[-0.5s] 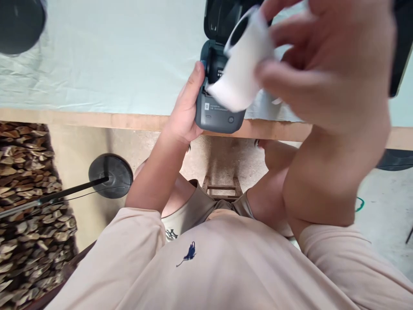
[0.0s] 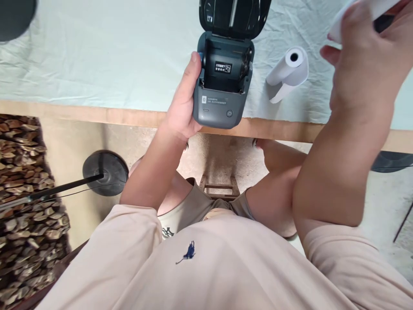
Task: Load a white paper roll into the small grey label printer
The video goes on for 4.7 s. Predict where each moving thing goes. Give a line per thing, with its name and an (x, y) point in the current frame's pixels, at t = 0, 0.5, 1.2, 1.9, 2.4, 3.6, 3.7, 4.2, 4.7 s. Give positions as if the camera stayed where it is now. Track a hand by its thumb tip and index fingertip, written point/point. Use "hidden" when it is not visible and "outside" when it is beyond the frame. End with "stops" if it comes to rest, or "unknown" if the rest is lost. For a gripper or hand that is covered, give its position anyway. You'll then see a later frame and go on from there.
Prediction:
small grey label printer: (223, 76) (225, 77) (226, 78) (225, 77) (224, 78) (223, 82) (223, 83) (223, 84) (219, 78)
white paper roll with wide core: (284, 47) (319, 44) stops
white paper roll with narrow core: (288, 71) (288, 71) (277, 71) (293, 41) hidden (232, 68) (230, 71) (232, 70) (220, 58)
left hand: (197, 51)/(220, 56) (195, 51)/(220, 62) (197, 51)/(215, 67) (197, 49)/(232, 48) (197, 52)/(222, 66) (202, 57)/(233, 55) (204, 58)/(233, 58) (207, 62)/(225, 70) (204, 68)/(222, 61)

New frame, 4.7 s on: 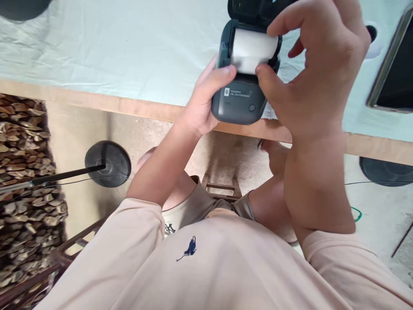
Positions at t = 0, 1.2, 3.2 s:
small grey label printer: (245, 72) (248, 68) (258, 64)
white paper roll with narrow core: (254, 50) (254, 53) (253, 84)
left hand: (231, 60)/(251, 55) (232, 58)/(243, 36) (241, 99)/(243, 31)
right hand: (258, 74)/(268, 45) (267, 75)/(262, 65) outside

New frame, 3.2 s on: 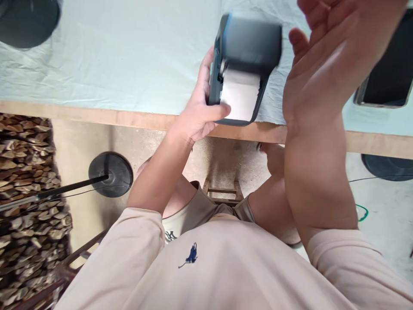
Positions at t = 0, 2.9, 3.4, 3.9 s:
small grey label printer: (241, 72) (231, 71) stops
white paper roll with wide core: (336, 46) (336, 46) (336, 46) (282, 38)
white paper roll with narrow core: (240, 90) (282, 69) stops
left hand: (229, 105)/(225, 43) (204, 54)/(244, 43) (209, 54)/(242, 47) (214, 57)/(246, 58)
right hand: outside (288, 73)/(314, 30) unknown

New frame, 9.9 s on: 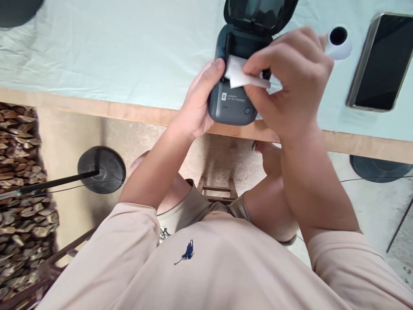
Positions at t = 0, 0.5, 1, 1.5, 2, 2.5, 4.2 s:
small grey label printer: (239, 73) (245, 74) (238, 73) (240, 75) (245, 79) (238, 75) (237, 73)
white paper roll with wide core: (336, 43) (336, 43) (336, 43) (336, 43) hidden hidden (253, 56)
white paper roll with narrow core: (244, 72) (246, 84) (233, 103) (230, 104) (245, 76) (274, 51) hidden
left hand: (222, 59)/(245, 65) (240, 101)/(241, 57) (227, 62)/(242, 56) (208, 44)/(234, 58) (229, 63)/(250, 65) (222, 57)/(246, 62) (223, 60)/(243, 58)
right hand: (253, 78)/(246, 77) (360, 22)/outside (251, 71)/(265, 25) (246, 101)/(269, 11) (268, 62)/(265, 54) (289, 70)/(285, 23) (251, 77)/(245, 48)

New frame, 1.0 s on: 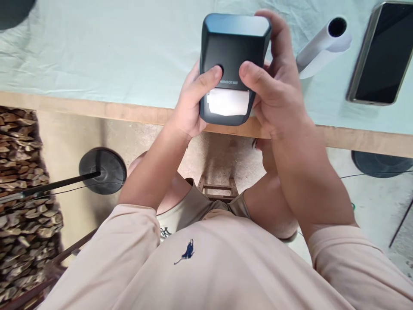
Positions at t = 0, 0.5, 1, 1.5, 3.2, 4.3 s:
small grey label printer: (232, 69) (234, 72) (240, 76) (232, 72) (232, 69) (223, 69)
white paper roll with wide core: (325, 47) (325, 47) hidden hidden (247, 51) (216, 104)
white paper roll with narrow core: (228, 101) (226, 102) (241, 72) (269, 45) hidden hidden
left hand: (220, 58)/(235, 52) (200, 40)/(228, 54) (223, 59)/(245, 61) (215, 53)/(240, 58) (217, 56)/(237, 53) (204, 57)/(241, 49)
right hand: (245, 67)/(259, 18) (241, 98)/(262, 3) (263, 57)/(260, 48) (284, 65)/(279, 16) (246, 73)/(239, 43) (227, 71)/outside

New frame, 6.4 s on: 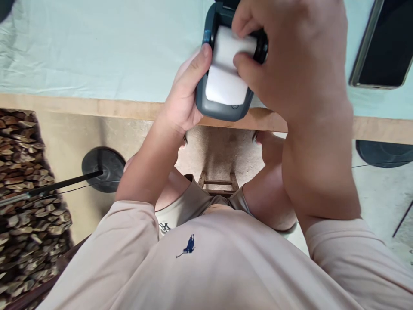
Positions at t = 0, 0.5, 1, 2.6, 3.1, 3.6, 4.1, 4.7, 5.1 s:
small grey label printer: (229, 64) (229, 59) (224, 57) (222, 51) (232, 59) stops
white paper roll with wide core: (231, 59) (304, 11) (332, 11) (292, 44) stops
white paper roll with narrow core: hidden (272, 38) (272, 38) outside (254, 37) (247, 27) (247, 33) (243, 41) (251, 35)
left hand: (206, 41)/(237, 37) (203, 37)/(237, 36) (202, 34)/(240, 21) (199, 36)/(234, 33) (217, 50)/(233, 34) (213, 47)/(233, 28) (217, 47)/(236, 41) (216, 44)/(230, 49) (220, 52)/(230, 41)
right hand: (244, 57)/(233, 32) outside (349, 21)/(356, 1) unknown

